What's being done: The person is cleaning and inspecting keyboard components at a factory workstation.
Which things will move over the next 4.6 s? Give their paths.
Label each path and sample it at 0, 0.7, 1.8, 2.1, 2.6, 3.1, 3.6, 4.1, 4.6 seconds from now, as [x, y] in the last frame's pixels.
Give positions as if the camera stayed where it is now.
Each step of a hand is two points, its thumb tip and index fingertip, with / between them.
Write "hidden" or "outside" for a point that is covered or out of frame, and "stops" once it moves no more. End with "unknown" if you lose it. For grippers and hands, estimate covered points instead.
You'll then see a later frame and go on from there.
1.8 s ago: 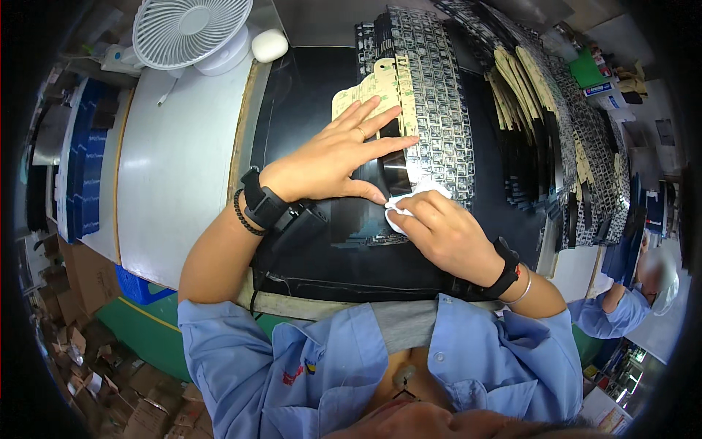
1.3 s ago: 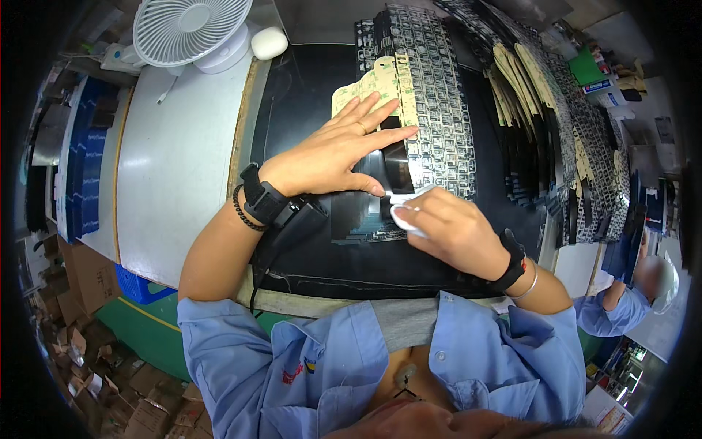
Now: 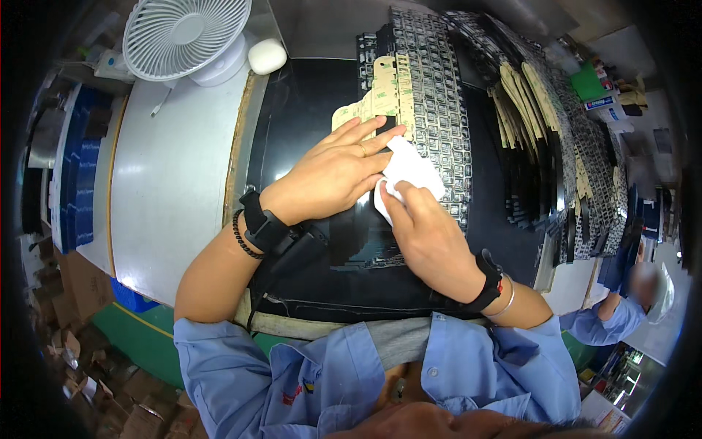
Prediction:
white wiping cloth: [408, 173] [396, 197] [403, 261] [380, 237] [381, 222] [392, 254] [386, 266] [394, 262] [387, 255]
right hand: [399, 225]/[391, 194] [399, 226]/[393, 194] [416, 280]/[403, 250] [394, 258]/[384, 226] [391, 254]/[390, 230] [396, 284]/[378, 250] [394, 296]/[387, 276] [399, 279]/[392, 250] [401, 276]/[395, 247]

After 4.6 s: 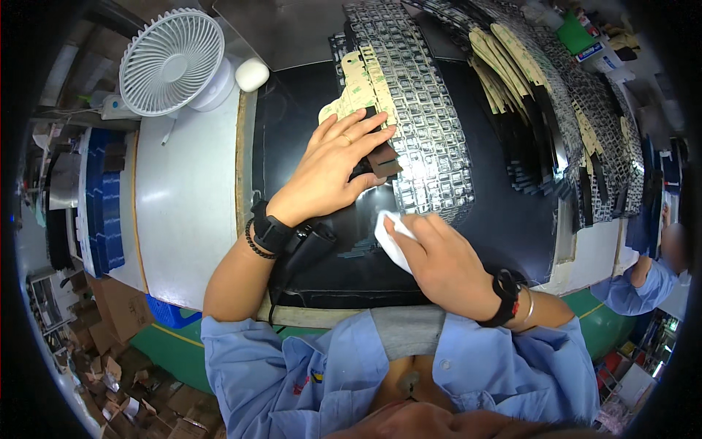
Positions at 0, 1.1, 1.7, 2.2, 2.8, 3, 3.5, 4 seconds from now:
white wiping cloth: [389, 237] [395, 244] [381, 246] [432, 266] [428, 229] [427, 229] [478, 140] [478, 140]
batch of keyboard membrane sheets: [415, 106] [415, 106] [415, 106] [415, 106] [415, 106] [415, 106] [415, 106] [400, 103]
left hand: [374, 178]/[393, 129] [379, 183]/[396, 129] [370, 180]/[395, 130] [373, 181]/[390, 129] [341, 200]/[394, 137] [338, 197]/[394, 136] [298, 189]/[279, 153] [354, 170]/[356, 172]
right hand: [408, 257]/[399, 229] [414, 260]/[398, 231] [403, 257]/[386, 225] [453, 273]/[425, 250] [446, 237]/[427, 211] [446, 238]/[428, 213] [445, 198]/[435, 157] [390, 183]/[384, 165]

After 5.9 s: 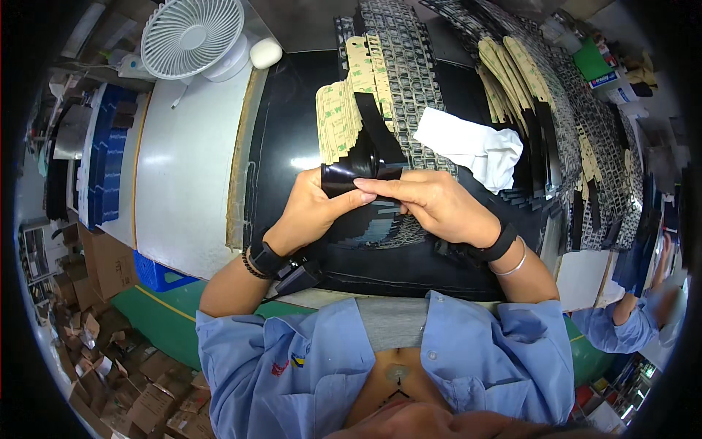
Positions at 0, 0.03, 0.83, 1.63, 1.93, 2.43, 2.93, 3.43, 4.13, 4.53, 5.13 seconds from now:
white wiping cloth: [472, 145] [472, 145] [472, 145] [472, 145] [472, 145] [472, 145] [472, 145] [495, 130] [520, 126] [547, 142] [474, 285]
batch of keyboard membrane sheets: [408, 97] [408, 97] [403, 91] [406, 93] [406, 94] [416, 92] [425, 79] outside [544, 136] [577, 80] [547, 101]
batch of keyboard membrane sheets: hidden hidden hidden hidden hidden hidden hidden [395, 161] [450, 167] stops
left hand: [367, 198]/[372, 182] [367, 197]/[371, 182] [369, 198]/[370, 186] [369, 198]/[373, 183] [367, 196]/[370, 182] [366, 191]/[368, 176] [371, 180]/[372, 164] [347, 169]/[326, 170] [388, 179]/[383, 140] [525, 131]/[518, 116] [364, 204]/[354, 155]
right hand: [406, 206]/[359, 186] [406, 205]/[361, 185] [400, 204]/[362, 182] [409, 204]/[364, 175] [401, 198]/[363, 171] [403, 194]/[373, 154] [387, 133]/[402, 97] unknown

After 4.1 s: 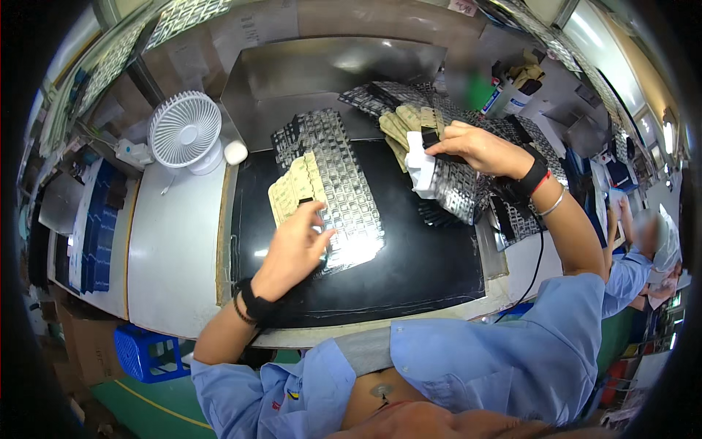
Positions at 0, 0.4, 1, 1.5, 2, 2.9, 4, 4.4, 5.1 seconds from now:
white wiping cloth: [420, 167] [446, 170] [427, 300] stops
batch of keyboard membrane sheets: [452, 170] [465, 115] [445, 141] stops
batch of keyboard membrane sheets: [340, 189] [340, 189] [340, 189] [334, 182] [330, 173] [321, 173] stops
left hand: [334, 232]/[325, 205] [426, 170]/[419, 162] [321, 255]/[307, 222] [303, 234]/[288, 221] [319, 238]/[321, 234] [320, 234]/[324, 238] [320, 235]/[321, 239] [320, 236]/[322, 238] [322, 240]/[325, 234]
right hand: [459, 156]/[431, 152] [487, 88]/[461, 84] [480, 190]/[457, 179] [332, 234]/[324, 220] [337, 234]/[325, 221] [327, 239]/[306, 219] [328, 243]/[307, 229] [328, 249]/[308, 232] [329, 251]/[308, 235]

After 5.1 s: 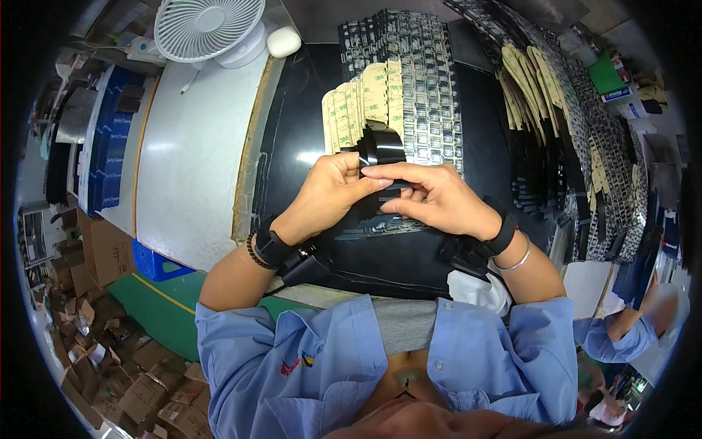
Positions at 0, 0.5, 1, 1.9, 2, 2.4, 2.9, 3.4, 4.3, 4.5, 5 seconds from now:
batch of keyboard membrane sheets: [424, 112] [424, 111] [423, 112] [426, 112] [427, 110] [431, 100] [429, 93] [427, 90] outside hidden hidden
left hand: [384, 182]/[390, 172] [387, 181]/[385, 183] [385, 178]/[386, 179] [386, 172]/[383, 180] [387, 171]/[382, 183] [392, 171]/[389, 176] [389, 165]/[390, 169] [391, 162]/[396, 156] [375, 169]/[384, 153] [345, 156]/[353, 147] [329, 122]/[327, 121]
right hand: [390, 200]/[369, 172] [392, 200]/[371, 171] [392, 197]/[373, 169] [391, 197]/[373, 164] [394, 188]/[378, 159] [406, 172]/[390, 140] [410, 162]/[405, 99] [405, 165]/[393, 110] [577, 19]/outside [625, 65]/[600, 22] [508, 258]/[534, 237]

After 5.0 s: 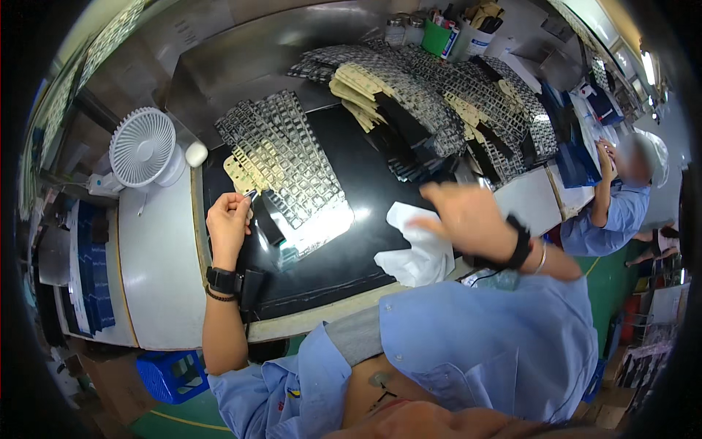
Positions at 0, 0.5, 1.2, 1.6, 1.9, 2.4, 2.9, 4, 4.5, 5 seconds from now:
white wiping cloth: [418, 250] [494, 130] [446, 36] [438, 43] [435, 42] [467, 65] [331, 221] [356, 265] [353, 259] [342, 241]
stack of keyboard membrane sheets: [287, 170] [295, 171] [293, 170] [291, 173] [292, 172] [303, 173] stops
left hand: [249, 199]/[247, 199] [276, 204]/[277, 175] [262, 206]/[258, 182] [281, 244]/[277, 200] [285, 252]/[276, 198] [274, 202]/[281, 181] [307, 210]/[311, 184] [322, 228]/[331, 201] [319, 230]/[332, 207] [313, 228]/[333, 210]
right hand: [415, 221]/[430, 194] [492, 80]/[482, 88] [434, 16]/[432, 13] [430, 18]/[429, 15] [433, 17]/[433, 13] [488, 27]/[471, 16] [356, 226]/[329, 212] [364, 277]/[344, 262] [363, 278]/[347, 259] [350, 252]/[333, 233]

